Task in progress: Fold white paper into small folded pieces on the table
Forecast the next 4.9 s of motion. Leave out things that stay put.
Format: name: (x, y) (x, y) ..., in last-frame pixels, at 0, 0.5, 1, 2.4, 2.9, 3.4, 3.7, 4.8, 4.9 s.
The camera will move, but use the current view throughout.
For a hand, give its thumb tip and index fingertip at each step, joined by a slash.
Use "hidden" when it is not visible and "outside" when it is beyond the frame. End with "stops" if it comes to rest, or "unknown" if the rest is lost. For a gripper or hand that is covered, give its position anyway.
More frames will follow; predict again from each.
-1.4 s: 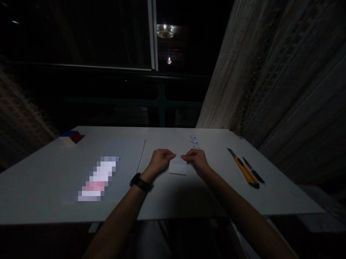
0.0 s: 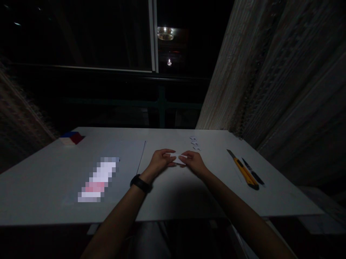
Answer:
folded white paper: (178, 159) (177, 164) (176, 158) (176, 154) (178, 157) (174, 154) (174, 156) (184, 155) (182, 153)
left hand: (178, 158)/(176, 153) (175, 156)/(173, 159) (176, 154)/(174, 154) (177, 153)/(175, 152) (177, 153)/(176, 154) (178, 158)/(173, 147) (176, 155)/(172, 148) (179, 162)/(174, 154) (176, 157)/(171, 149)
right hand: (180, 158)/(181, 157) (178, 159)/(180, 165) (179, 158)/(180, 154) (183, 153)/(180, 154) (180, 162)/(180, 146) (179, 161)/(179, 147) (179, 159)/(177, 148) (191, 147)/(191, 146) (190, 148)/(191, 147)

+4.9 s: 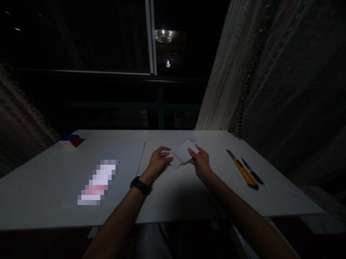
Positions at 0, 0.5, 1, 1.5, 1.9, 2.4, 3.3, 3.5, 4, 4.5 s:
folded white paper: (182, 154) (179, 156) (180, 164) (184, 165) (180, 167) (180, 167) (177, 162) (175, 164) (176, 160) (175, 165)
left hand: (175, 158)/(170, 151) (171, 152)/(170, 152) (177, 158)/(176, 160) (172, 158)/(174, 154) (174, 156)/(172, 154) (174, 154)/(172, 150) (176, 157)/(174, 159) (176, 157)/(174, 159) (176, 159)/(174, 159) (175, 162)/(173, 162)
right hand: (189, 150)/(191, 148) (183, 158)/(186, 150) (182, 163)/(181, 161) (185, 160)/(183, 156) (184, 162)/(181, 160) (181, 162)/(178, 157) (180, 158)/(181, 162) (181, 157)/(180, 157) (184, 154)/(186, 157) (186, 162)/(183, 162)

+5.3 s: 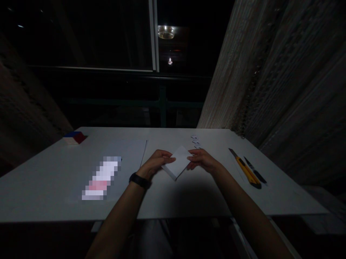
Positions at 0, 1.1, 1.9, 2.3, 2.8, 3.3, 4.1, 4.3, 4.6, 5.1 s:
folded white paper: (177, 163) (177, 173) (176, 167) (176, 162) (179, 162) (177, 160) (177, 162) (177, 162) (178, 160) (178, 158)
left hand: (177, 160)/(175, 159) (181, 162)/(179, 161) (183, 162)/(178, 163) (182, 158)/(179, 160) (183, 164)/(182, 158) (175, 158)/(180, 153) (179, 160)/(180, 152) (178, 160)/(180, 151) (177, 159)/(180, 153) (177, 157)/(178, 151)
right hand: (188, 159)/(183, 155) (187, 163)/(185, 162) (183, 155)/(182, 156) (184, 153)/(185, 152) (181, 155)/(184, 157) (182, 155)/(185, 157) (184, 153)/(185, 155) (184, 151)/(185, 155) stops

